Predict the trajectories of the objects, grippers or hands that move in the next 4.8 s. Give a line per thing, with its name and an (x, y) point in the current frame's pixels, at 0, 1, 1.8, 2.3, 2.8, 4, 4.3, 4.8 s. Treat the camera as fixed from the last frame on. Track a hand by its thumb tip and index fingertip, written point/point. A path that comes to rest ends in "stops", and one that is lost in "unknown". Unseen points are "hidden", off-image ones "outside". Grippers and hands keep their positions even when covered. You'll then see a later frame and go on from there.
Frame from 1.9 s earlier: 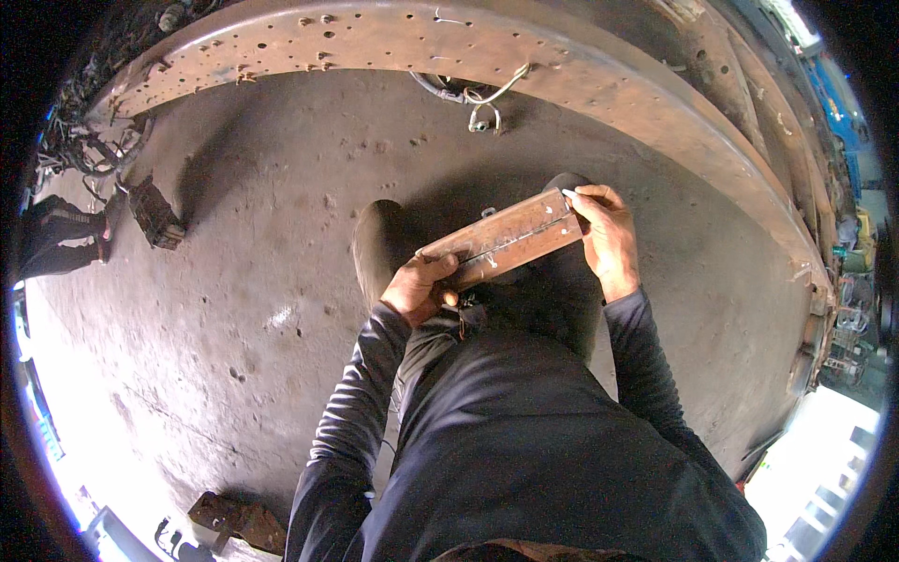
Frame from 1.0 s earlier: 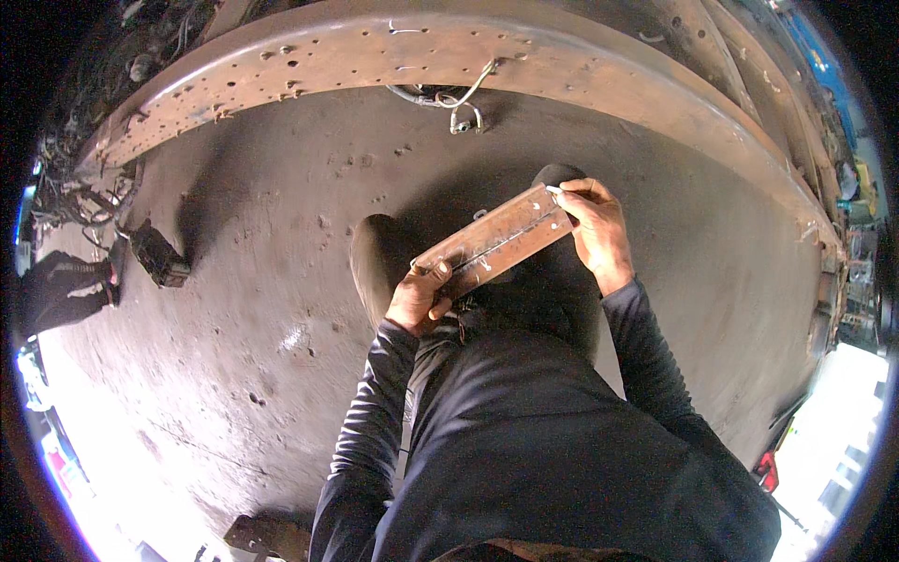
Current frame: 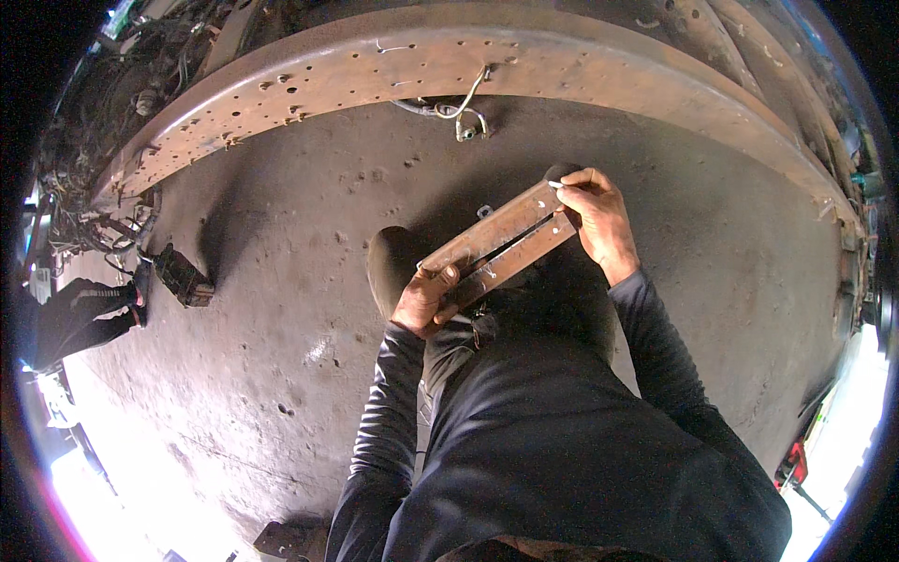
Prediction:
small white chalk stick: (556, 184) (555, 191) (556, 191) (556, 192) (558, 192) (584, 170) (497, 240) (481, 247)
right hand: (562, 190)/(566, 184) (564, 196)/(567, 190) (565, 197)/(568, 191) (564, 197)/(568, 190) (567, 197)/(570, 190) (593, 174)/(592, 165) (504, 237)/(500, 230) (485, 246)/(487, 238)

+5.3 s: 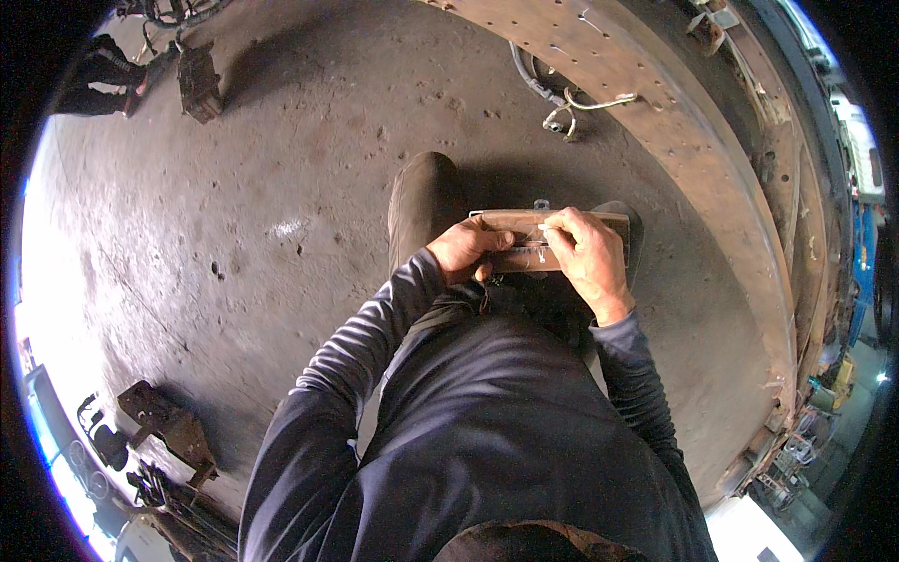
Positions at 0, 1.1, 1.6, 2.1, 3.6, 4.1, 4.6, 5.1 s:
small white chalk stick: (544, 226) (542, 230) (542, 229) (670, 227) hidden hidden hidden hidden
left hand: (519, 236)/(533, 229) (521, 236)/(538, 228) (518, 238)/(535, 230) (514, 237)/(527, 232) (502, 240)/(514, 242) (500, 231)/(514, 232) (511, 230)/(527, 229) (502, 230)/(517, 230)
right hand: (549, 226)/(556, 226) (549, 229)/(555, 229) (549, 231)/(555, 231) (676, 229)/(676, 222) (622, 229)/(606, 237) (625, 225)/(608, 236) stops

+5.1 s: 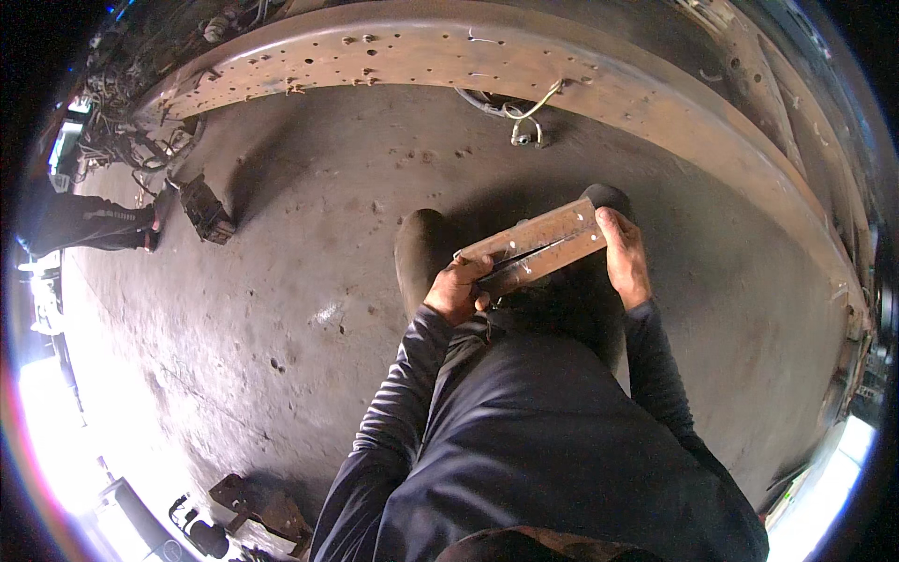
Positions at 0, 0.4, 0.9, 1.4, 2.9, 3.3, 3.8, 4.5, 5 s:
small white chalk stick: hidden hidden hidden (635, 193) (646, 167) (654, 109) (650, 98) (614, 116) (651, 102)
right hand: (605, 210)/(594, 224) (615, 210)/(600, 221) (607, 216)/(600, 217) (636, 200)/(633, 185) (648, 174)/(634, 173) (652, 109)/(646, 112) (646, 99)/(641, 102) (612, 115)/(610, 121) (652, 104)/(654, 105)

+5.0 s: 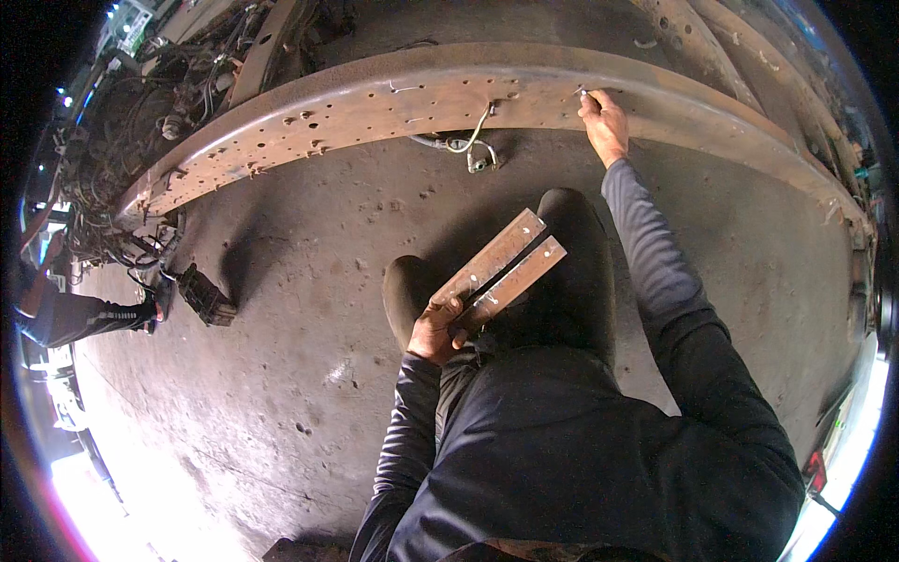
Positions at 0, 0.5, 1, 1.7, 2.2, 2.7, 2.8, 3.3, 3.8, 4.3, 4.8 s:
small white chalk stick: (583, 94) (580, 91) (563, 128) (564, 123) (564, 120) (566, 121) (564, 121) (570, 134) (485, 117) (426, 127) (423, 121)
left hand: (454, 296)/(470, 288) (453, 297)/(469, 289) (454, 300)/(468, 290) (455, 300)/(470, 294) (451, 302)/(466, 292) (453, 305)/(466, 294) (452, 304)/(466, 294) (453, 297)/(469, 291) (461, 299)/(474, 288) (469, 307)/(479, 291) (465, 307)/(475, 291)
right hand: (583, 96)/(588, 95) (580, 92)/(581, 96) (563, 129)/(564, 131) (561, 125)/(565, 124) (560, 121)/(558, 123) (565, 124)/(570, 123) (562, 123)/(568, 122) (564, 133)/(569, 136) (483, 119)/(486, 122) (424, 128)/(426, 134) (419, 125)/(421, 127)

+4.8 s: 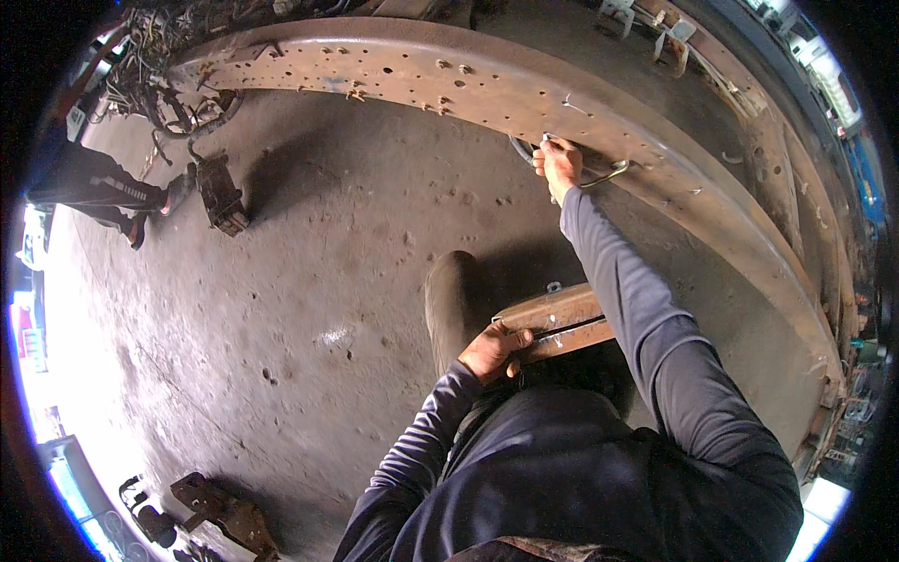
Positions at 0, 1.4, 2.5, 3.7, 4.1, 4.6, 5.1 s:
pair of rusty metal brackets: (565, 326) (557, 325) (558, 325) (567, 324) (565, 321) (562, 317) (585, 294)
small white chalk stick: (546, 138) (543, 140) hidden (637, 150) (656, 253) (657, 256) hidden
right hand: (542, 140)/(540, 141) (542, 140)/(539, 143) (543, 150)/(540, 155) (639, 153)/(634, 145) (656, 256)/(656, 251) (657, 261)/(657, 254) (638, 255)/(642, 243)

